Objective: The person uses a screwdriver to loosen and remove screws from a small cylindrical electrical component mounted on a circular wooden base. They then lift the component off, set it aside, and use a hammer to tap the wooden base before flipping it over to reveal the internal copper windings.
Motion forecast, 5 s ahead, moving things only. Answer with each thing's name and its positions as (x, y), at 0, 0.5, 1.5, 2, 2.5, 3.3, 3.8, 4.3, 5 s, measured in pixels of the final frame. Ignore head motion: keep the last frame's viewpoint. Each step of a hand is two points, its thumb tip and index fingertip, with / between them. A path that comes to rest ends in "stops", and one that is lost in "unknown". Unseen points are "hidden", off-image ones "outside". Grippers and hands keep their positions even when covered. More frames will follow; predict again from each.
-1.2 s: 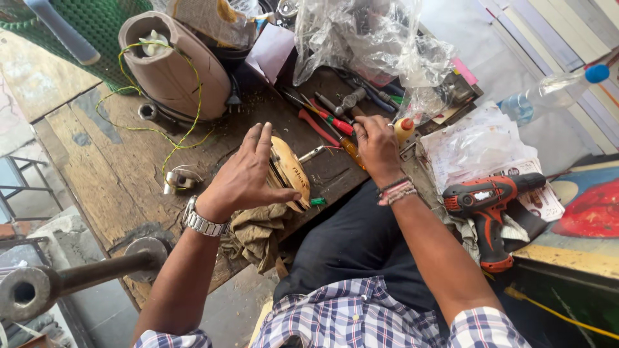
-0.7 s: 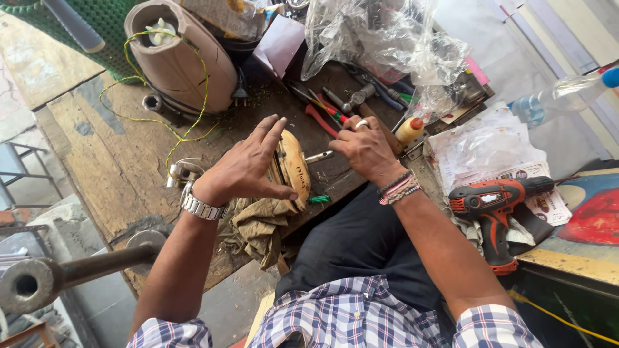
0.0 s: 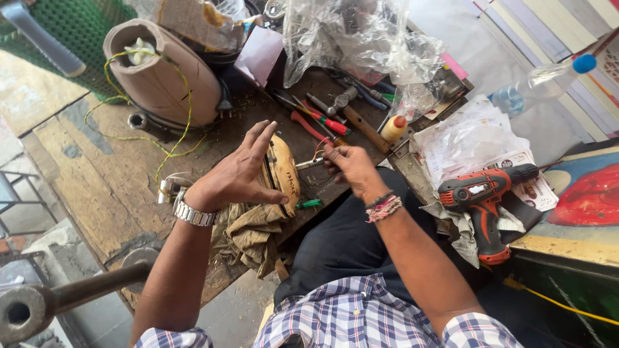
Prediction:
cream round motor cover: (283, 174) (287, 175) (285, 176) (284, 177) (274, 179) (282, 172) (275, 171) (275, 175) (297, 161)
fan motor body with copper windings: (267, 177) (270, 179) (269, 182) (267, 183) (256, 187) hidden hidden (266, 223) (296, 201)
wooden-handled hammer: (360, 121) (360, 121) (392, 158) (408, 143) (405, 147) (369, 149) (355, 120) (354, 129) (354, 129)
left hand: (285, 202)/(271, 120) (279, 213)/(276, 127) (284, 209)/(263, 125) (287, 210)/(255, 127) (278, 209)/(242, 125) (272, 211)/(232, 127) (270, 218)/(221, 140) (269, 222)/(213, 146) (255, 159)/(241, 142)
right hand: (330, 147)/(326, 159) (310, 150)/(316, 142) (390, 169)/(381, 165) (396, 170)/(387, 165) (386, 161)/(379, 161) (369, 168)/(364, 162) (348, 158)/(355, 135) (320, 185)/(312, 188) (337, 172)/(328, 169)

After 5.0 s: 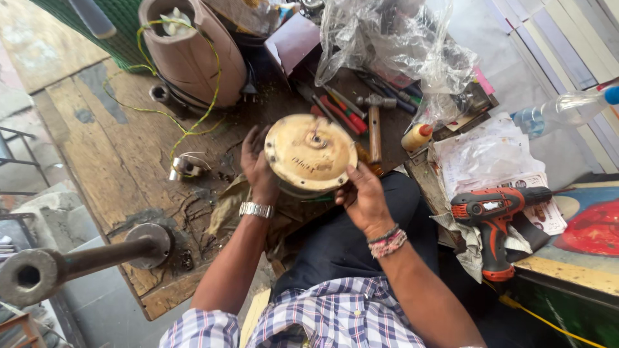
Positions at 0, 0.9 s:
cream round motor cover: (310, 152) (366, 93)
fan motor body with copper windings: (304, 191) (309, 150)
left hand: (267, 145)/(255, 127) (289, 185)/(277, 164)
right hand: (350, 167)/(341, 164) (370, 145)/(370, 129)

